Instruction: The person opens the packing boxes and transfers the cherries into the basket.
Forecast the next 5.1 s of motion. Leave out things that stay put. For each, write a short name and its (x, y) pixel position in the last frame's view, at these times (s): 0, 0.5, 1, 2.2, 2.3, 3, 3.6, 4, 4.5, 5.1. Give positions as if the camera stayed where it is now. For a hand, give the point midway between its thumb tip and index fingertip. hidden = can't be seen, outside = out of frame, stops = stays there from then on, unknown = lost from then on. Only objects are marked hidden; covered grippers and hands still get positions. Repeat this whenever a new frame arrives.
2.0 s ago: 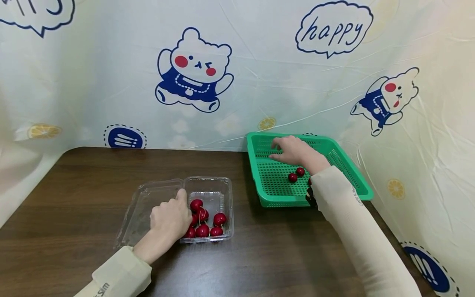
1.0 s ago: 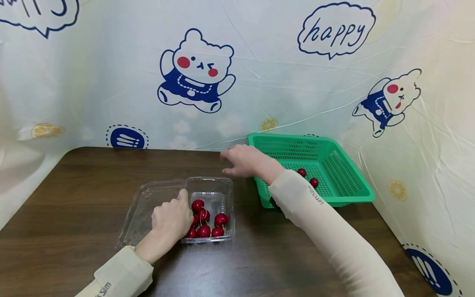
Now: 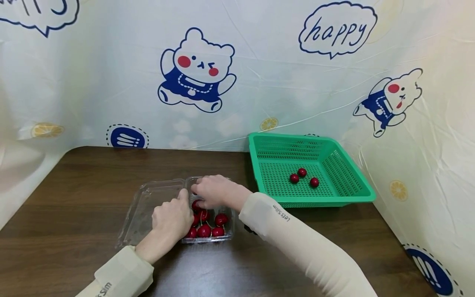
dark red cherry: (197, 207) (196, 206) (198, 207) (198, 207) (198, 206) (202, 196) (209, 185) (217, 176) (226, 168) (234, 160)
right hand: (190, 201) (190, 206) (191, 206) (190, 206) (190, 206) (194, 199) (200, 190) (208, 180) (215, 174) (224, 165)

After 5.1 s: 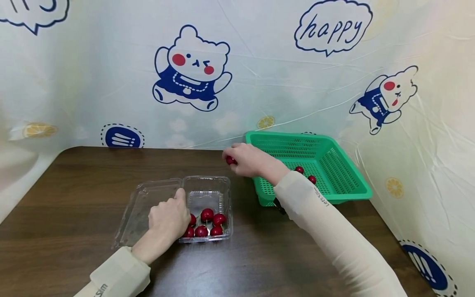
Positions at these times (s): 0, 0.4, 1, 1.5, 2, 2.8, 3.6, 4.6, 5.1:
dark red cherry: (231, 159) (245, 154) (268, 147) (281, 147) (293, 152) (301, 164) (300, 169) (298, 175) (298, 175)
right hand: (221, 164) (234, 157) (257, 149) (271, 150) (284, 154) (292, 165) (293, 171) (294, 169) (295, 165)

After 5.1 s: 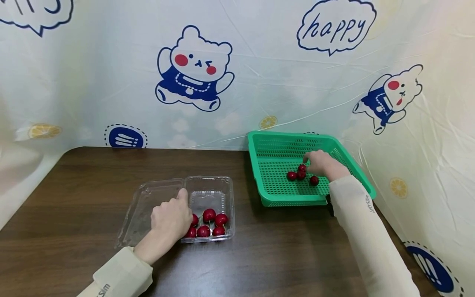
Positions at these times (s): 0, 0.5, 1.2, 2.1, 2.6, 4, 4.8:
right hand: (298, 165) (294, 160) (276, 155) (240, 160) (219, 175) (210, 214) (210, 221)

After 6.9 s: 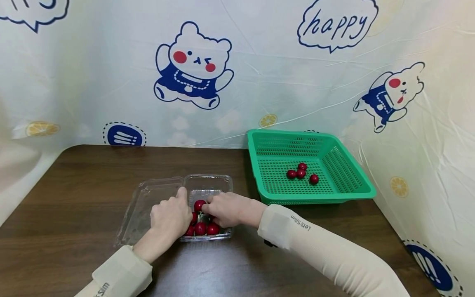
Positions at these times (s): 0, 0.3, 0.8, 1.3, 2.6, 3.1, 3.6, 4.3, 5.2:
dark red cherry: (215, 219) (213, 211) (214, 199) (223, 183) (258, 152) (274, 147) (289, 147) (301, 155) (306, 164)
right hand: (204, 219) (205, 215) (204, 202) (211, 187) (245, 156) (262, 151) (277, 150) (291, 159) (296, 170)

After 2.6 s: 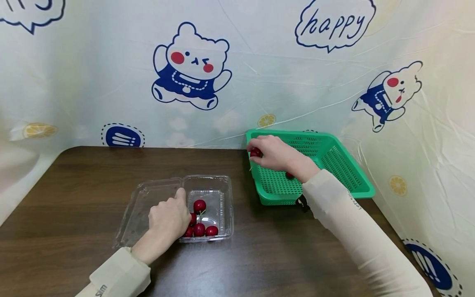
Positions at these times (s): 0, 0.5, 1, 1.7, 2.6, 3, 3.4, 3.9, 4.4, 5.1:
dark red cherry: (256, 153) (273, 148) (288, 147) (299, 155) (305, 164) (308, 165) (307, 169) (306, 179) stops
right hand: (243, 157) (260, 151) (276, 151) (289, 159) (295, 170) (300, 169) (298, 172) (297, 172) (298, 171) (299, 166)

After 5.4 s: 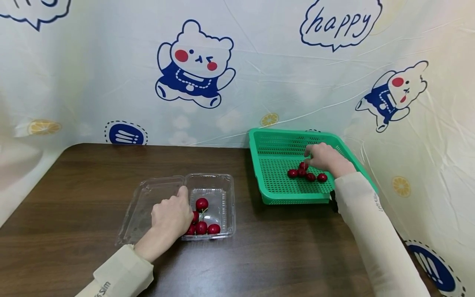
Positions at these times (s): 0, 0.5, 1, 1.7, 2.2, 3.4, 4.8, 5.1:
right hand: (298, 160) (285, 154) (264, 155) (241, 165) (223, 170) (192, 206) (193, 212) (194, 212)

